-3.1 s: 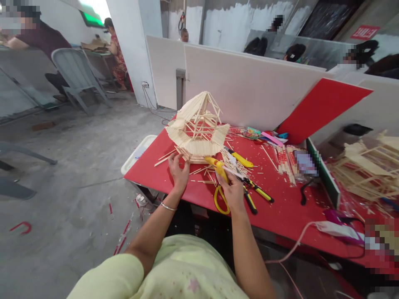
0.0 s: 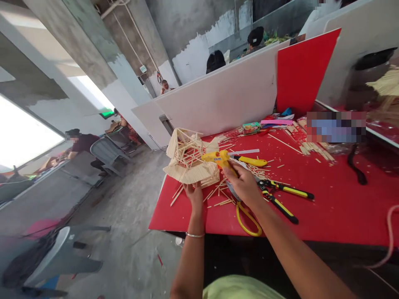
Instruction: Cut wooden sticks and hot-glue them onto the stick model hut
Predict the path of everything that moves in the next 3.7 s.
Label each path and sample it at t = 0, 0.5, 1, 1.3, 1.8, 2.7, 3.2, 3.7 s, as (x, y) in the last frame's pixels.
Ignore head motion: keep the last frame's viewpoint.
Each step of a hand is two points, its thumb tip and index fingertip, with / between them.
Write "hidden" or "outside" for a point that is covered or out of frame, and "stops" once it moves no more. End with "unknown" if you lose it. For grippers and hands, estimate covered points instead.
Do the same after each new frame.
yellow hot glue gun: (220, 157) (199, 166) (229, 149) (217, 153) (220, 150) (200, 152) (222, 138) (227, 158)
right hand: (224, 168)/(221, 162) (213, 173)/(204, 162) (231, 161)/(230, 159) (219, 157)/(220, 161) (221, 156)/(223, 159) (205, 159)/(205, 148) (223, 147)/(225, 149) (232, 165)/(234, 169)

